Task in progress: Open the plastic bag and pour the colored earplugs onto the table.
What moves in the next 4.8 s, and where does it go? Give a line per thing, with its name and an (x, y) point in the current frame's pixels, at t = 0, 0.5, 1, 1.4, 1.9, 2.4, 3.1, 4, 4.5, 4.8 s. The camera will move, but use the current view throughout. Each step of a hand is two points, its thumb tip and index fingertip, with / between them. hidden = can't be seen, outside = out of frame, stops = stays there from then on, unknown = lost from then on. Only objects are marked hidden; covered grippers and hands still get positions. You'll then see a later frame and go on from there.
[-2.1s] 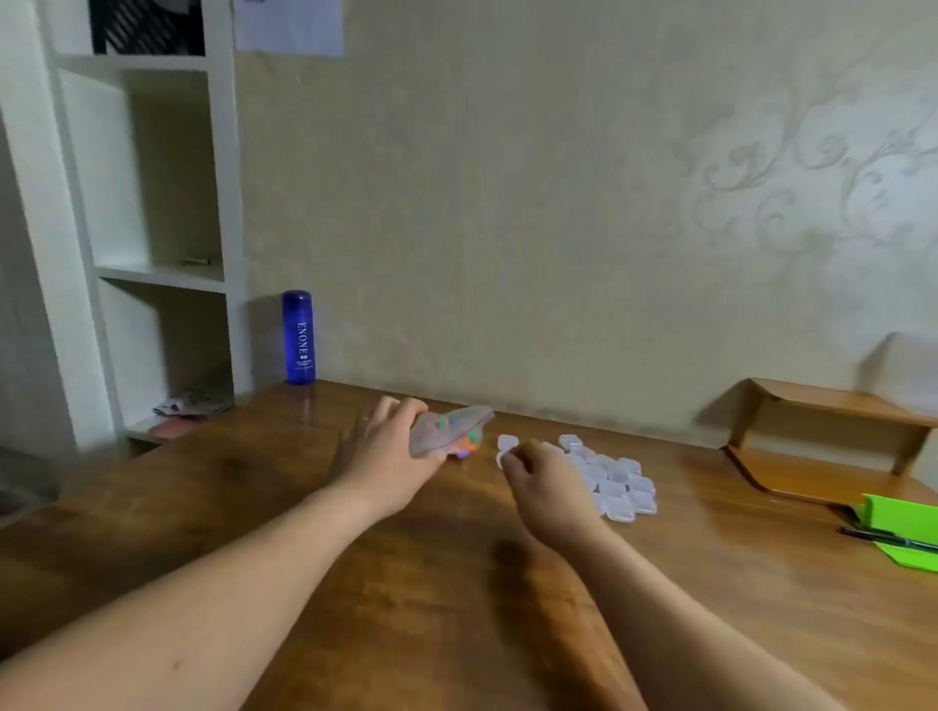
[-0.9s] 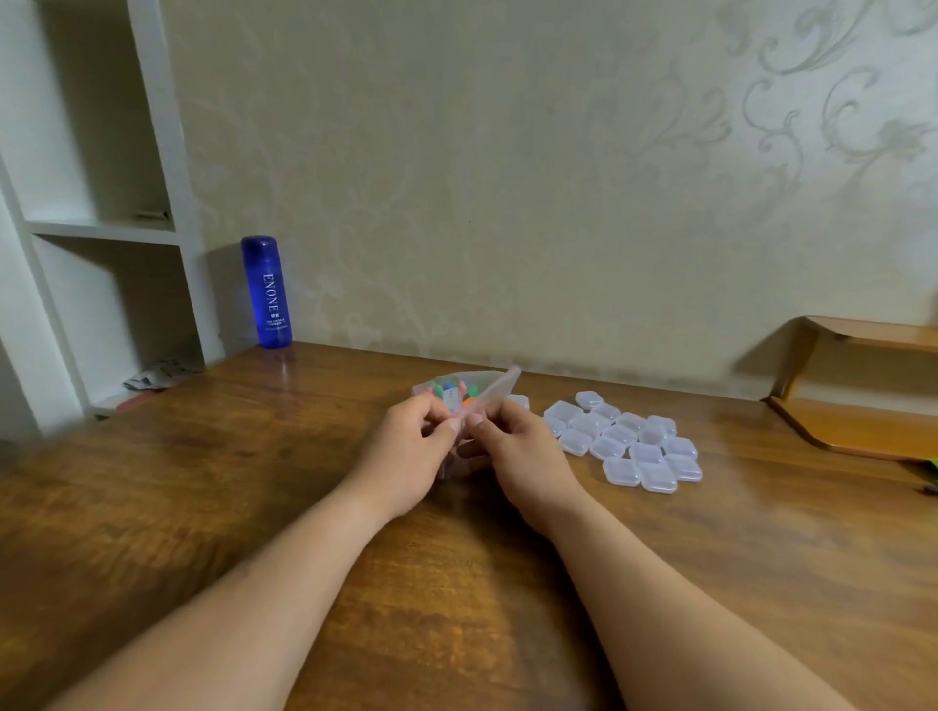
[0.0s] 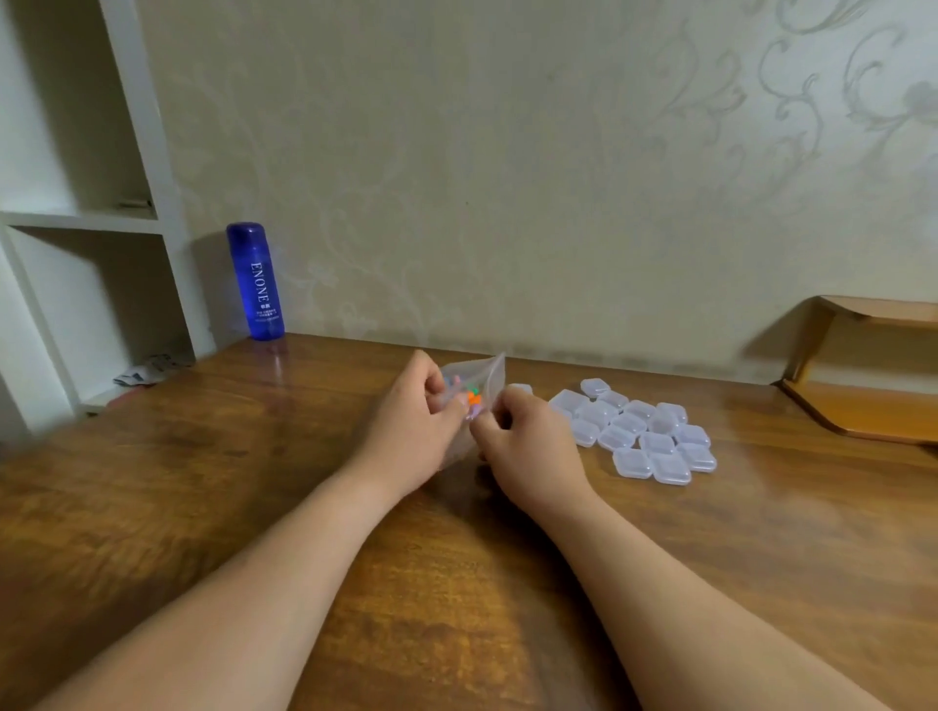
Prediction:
clear plastic zip bag: (469, 396) (480, 411) (452, 401) (459, 397) (449, 408) (445, 398) (447, 399) (451, 405) (460, 411) (472, 401)
bunch of colored earplugs: (467, 397) (447, 399) (427, 401) (425, 404) (417, 414) (417, 410) (416, 415) (413, 413) (428, 414) (434, 401)
left hand: (460, 391)/(441, 397) (459, 376)/(447, 379) (411, 377)/(413, 414) (407, 363)/(420, 369) (382, 356)/(406, 370) (390, 347)/(397, 342) (403, 354)/(403, 345) (415, 383)/(412, 384) (419, 399)/(415, 399) (411, 383)/(412, 384)
right hand: (481, 412)/(492, 437) (527, 413)/(519, 408) (433, 413)/(462, 432) (481, 396)/(465, 406) (520, 389)/(473, 415) (483, 413)/(473, 400) (451, 388)/(441, 420) (424, 427)/(427, 419) (414, 425)/(427, 423) (445, 421)/(435, 412)

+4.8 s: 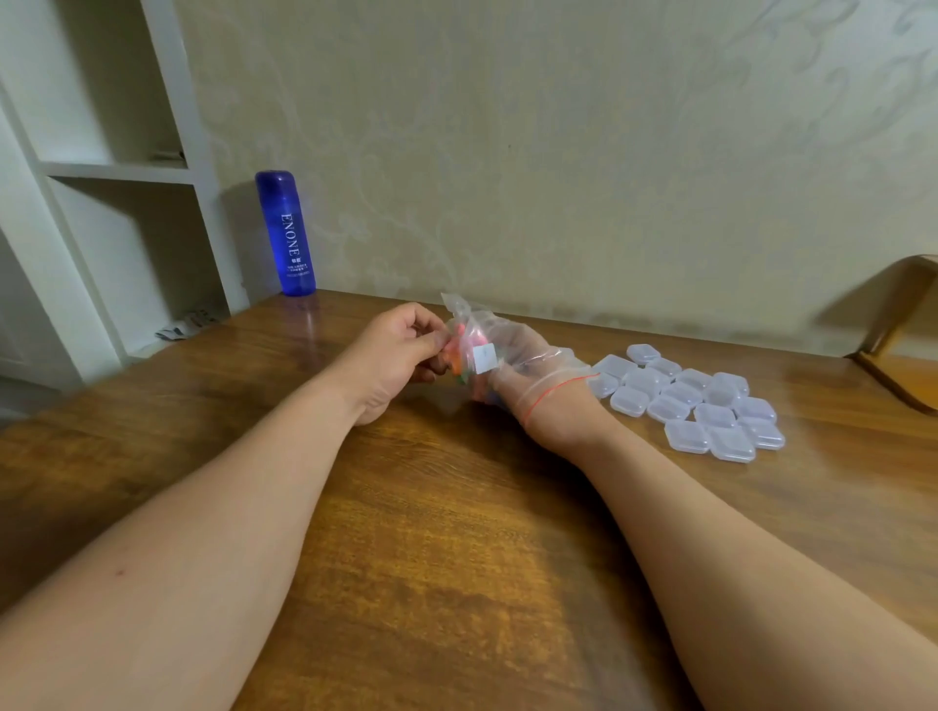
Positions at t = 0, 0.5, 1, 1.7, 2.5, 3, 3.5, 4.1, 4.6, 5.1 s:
clear plastic zip bag: (509, 361) (510, 368) (509, 367) (491, 378) (485, 380) (482, 388) (479, 385) (454, 378) stops
bunch of colored earplugs: (469, 359) (472, 369) (481, 372) (480, 383) (482, 384) (472, 395) (468, 398) (511, 393) (509, 403) (515, 410)
left hand: (443, 341)/(444, 342) (449, 334)/(453, 335) (453, 349)/(455, 332) (423, 337)/(423, 341) (413, 336)/(416, 335) (445, 317)/(447, 357) (463, 323)/(450, 352) (400, 331)/(395, 350) (390, 329)/(386, 349) (390, 329)/(387, 348)
right hand: (480, 381)/(470, 371) (467, 407)/(462, 355) (482, 374)/(480, 379) (445, 393)/(451, 396) (432, 390)/(438, 396) (433, 410)/(440, 395) (442, 406)/(437, 388) (504, 379)/(504, 372) (518, 406)/(518, 397) (516, 389)/(515, 379)

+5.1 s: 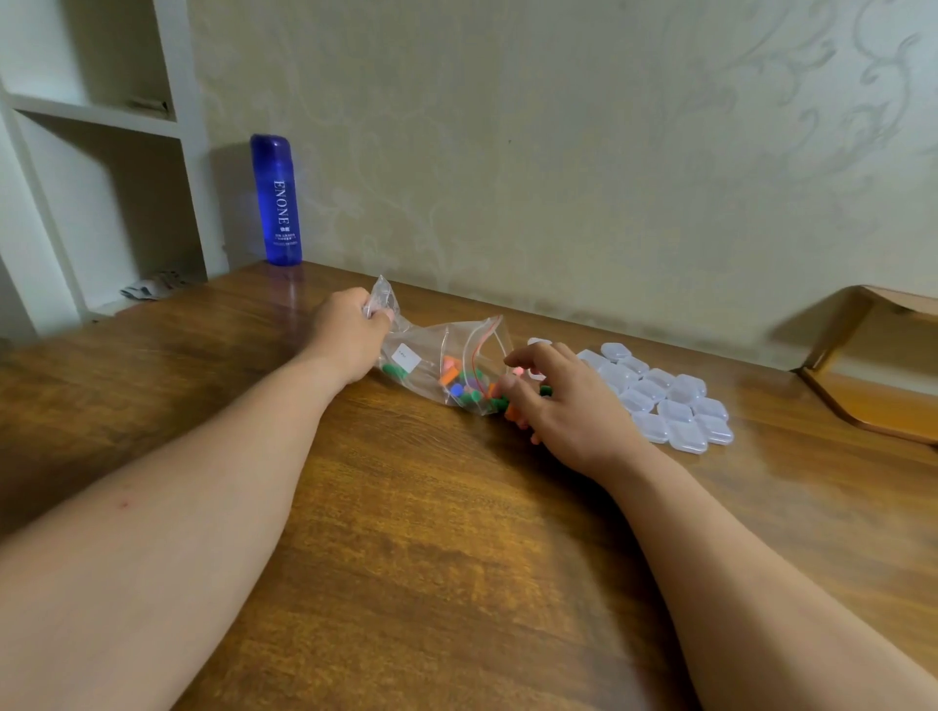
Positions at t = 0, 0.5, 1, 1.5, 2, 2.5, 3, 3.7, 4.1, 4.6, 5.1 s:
clear plastic zip bag: (441, 356) (444, 357) (446, 348) (447, 340) (443, 340) (446, 337) (438, 338) (443, 342) (441, 341) (436, 356) (434, 351)
bunch of colored earplugs: (498, 393) (508, 403) (492, 392) (468, 389) (453, 388) (459, 392) (453, 391) (470, 384) (484, 381) (521, 415) (514, 421)
left hand: (382, 305)/(378, 324) (385, 306)/(382, 322) (402, 291)/(410, 297) (414, 280)/(423, 282) (432, 283)/(422, 317) (437, 283)/(418, 312) (431, 282)/(421, 312) (424, 283)/(417, 310) (410, 276)/(404, 306) (406, 295)/(384, 318) (391, 299)/(376, 289)
right hand: (503, 372)/(501, 364) (544, 358)/(526, 322) (523, 366)/(491, 372) (476, 374)/(467, 371) (452, 377)/(450, 402) (446, 369)/(451, 385) (433, 383)/(432, 392) (429, 395)/(451, 410) (465, 382)/(458, 374) (523, 379)/(511, 376) (513, 374)/(507, 388)

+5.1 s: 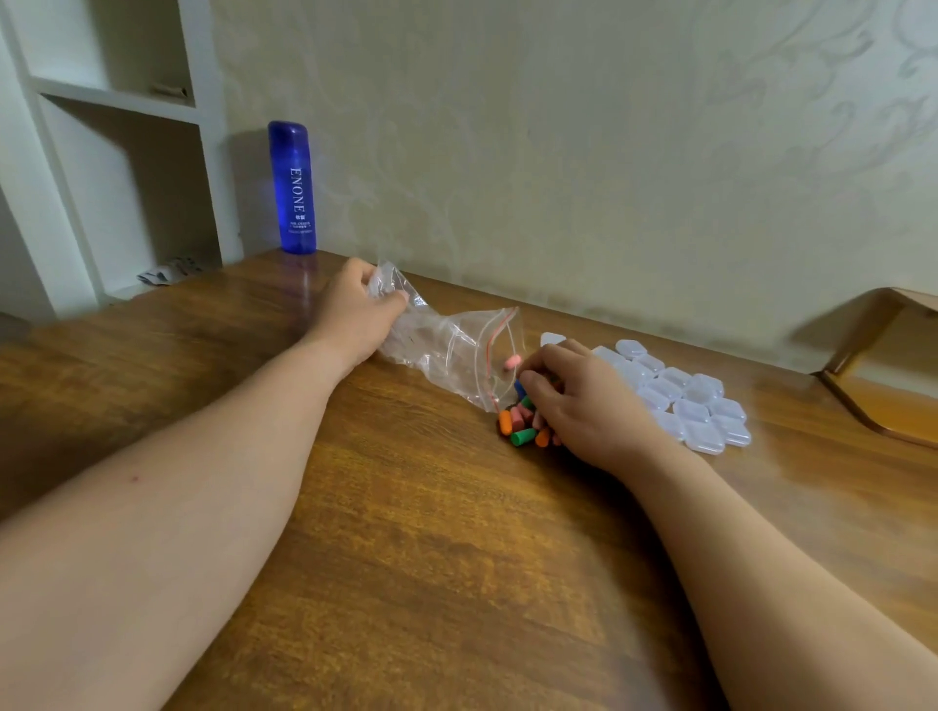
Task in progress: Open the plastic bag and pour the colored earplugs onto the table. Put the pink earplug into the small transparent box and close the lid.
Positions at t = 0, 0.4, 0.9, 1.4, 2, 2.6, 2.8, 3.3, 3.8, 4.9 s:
bunch of colored earplugs: (529, 416) (555, 422) stops
small transparent box: (667, 425) (667, 425) (667, 425) (667, 425) (691, 433) (698, 402) (694, 391) (680, 391) (689, 400) (688, 417)
left hand: (405, 291)/(391, 281) (391, 286)/(346, 242) (421, 244)/(406, 222) (584, 337)/(600, 325) (668, 390)/(658, 411) (636, 365)/(646, 375) (667, 377)/(666, 392) (670, 399)/(677, 370) (680, 410)/(687, 391) (660, 449)/(696, 424)
right hand: (527, 370)/(521, 384) (566, 341)/(545, 361) (589, 337)/(566, 331) (690, 372)/(667, 363) (675, 428)/(663, 401) (671, 400)/(673, 373) (670, 394)/(684, 369) (686, 390)/(676, 395) (692, 399)/(689, 412) (700, 374)/(684, 388)

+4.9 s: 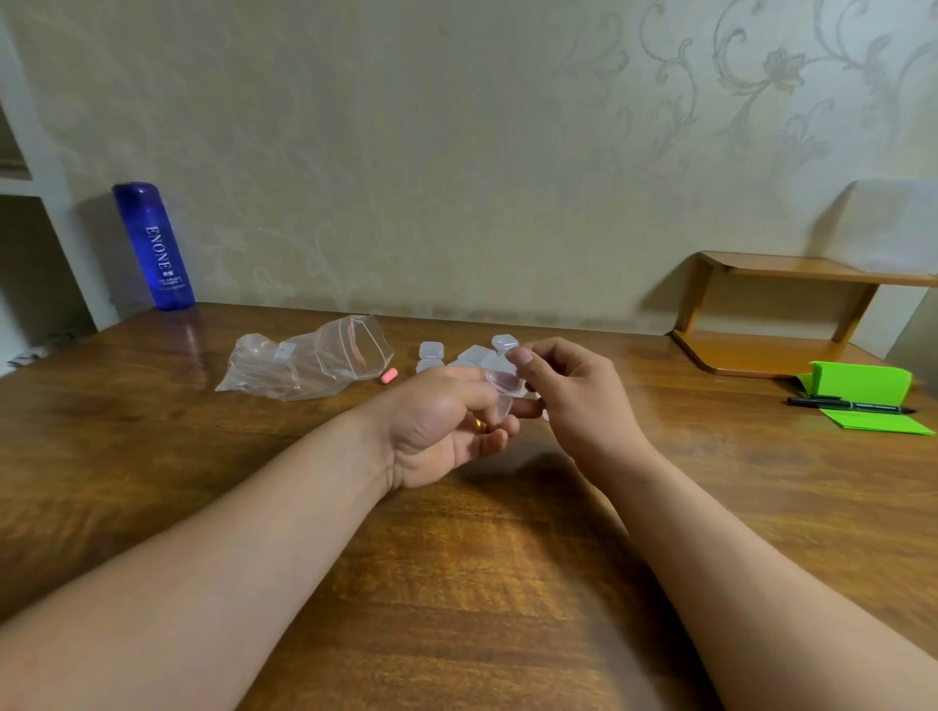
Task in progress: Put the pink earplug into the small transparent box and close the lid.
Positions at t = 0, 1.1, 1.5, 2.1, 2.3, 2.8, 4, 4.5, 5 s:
small transparent box: (501, 391) (382, 361) (390, 364) (419, 374) (417, 375) (408, 369) (383, 359) (396, 366) (420, 373)
pink foam earplug: hidden (455, 424) (480, 382) (420, 385) (416, 397) (413, 389) (390, 377) (404, 385) (422, 397)
pink foam earplug: hidden hidden hidden hidden hidden hidden (436, 420) (467, 377) (416, 386)
pink foam earplug: hidden hidden hidden (494, 491) (507, 507) (517, 553) (511, 613) stops
left hand: (494, 425)/(527, 397) (381, 338)/(413, 352) (386, 345)/(428, 357) (409, 349)/(460, 365) (408, 348)/(457, 364) (396, 347)/(441, 358) (375, 341)/(417, 344) (390, 350)/(431, 359) (412, 355)/(462, 371)
right hand: (522, 352)/(514, 368) (456, 426)/(470, 418) (481, 379)/(498, 377) (438, 388)/(425, 384) (429, 395)/(418, 392) (482, 354)/(462, 358) (432, 420)/(441, 413) (466, 388)/(462, 376) (419, 384)/(426, 382)

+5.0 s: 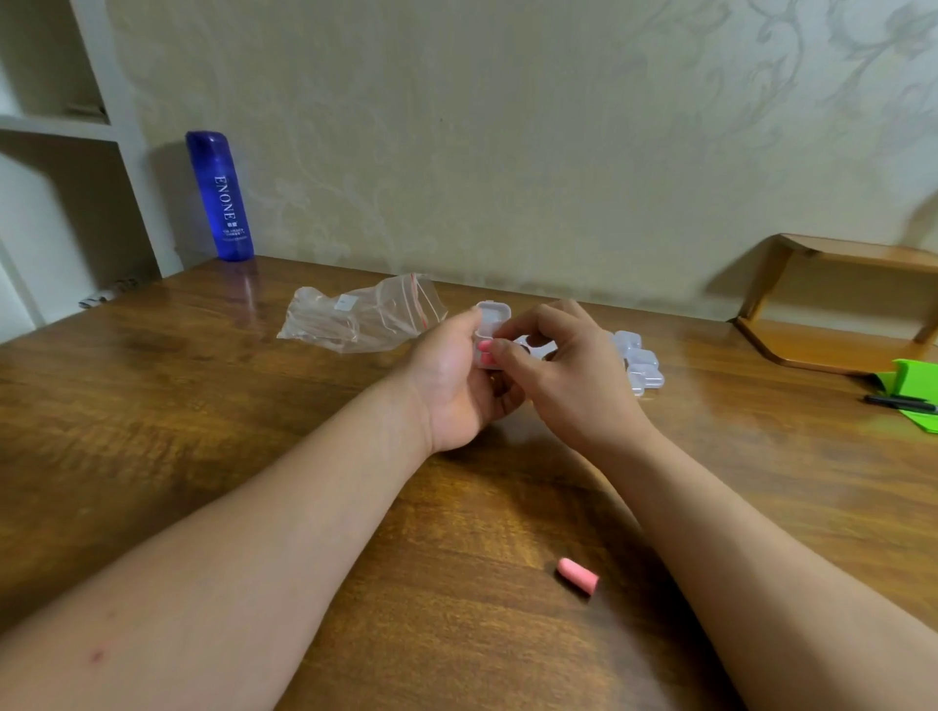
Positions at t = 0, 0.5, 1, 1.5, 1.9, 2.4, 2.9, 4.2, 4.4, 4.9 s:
small transparent box: (491, 334) (491, 337) (505, 344) (501, 346) (499, 357) (506, 363) (518, 367) hidden hidden hidden
pink foam earplug: (488, 359) (491, 360) (503, 368) (500, 369) (496, 363) (506, 366) (516, 370) hidden hidden hidden
pink foam earplug: (487, 346) (491, 350) (503, 358) (500, 359) (498, 356) (508, 359) (518, 362) hidden hidden hidden
small transparent box: hidden hidden hidden hidden hidden hidden hidden (636, 384) (624, 391) (557, 341)
left hand: (482, 316)/(530, 336) (482, 311)/(518, 334) (502, 315)/(546, 331) (490, 313)/(537, 330) (511, 348)/(540, 343) (513, 354)/(542, 350) (517, 357)/(556, 349) (530, 329)/(543, 332) (532, 332)/(547, 335) (543, 346)/(552, 314)
right hand: (490, 345)/(497, 343) (539, 316)/(527, 324) (548, 316)/(524, 305) (543, 320)/(516, 315) (516, 343)/(513, 353) (503, 368)/(519, 352) (514, 368)/(511, 354) (625, 390)/(614, 359) (605, 393)/(605, 374) (559, 328)/(560, 332)

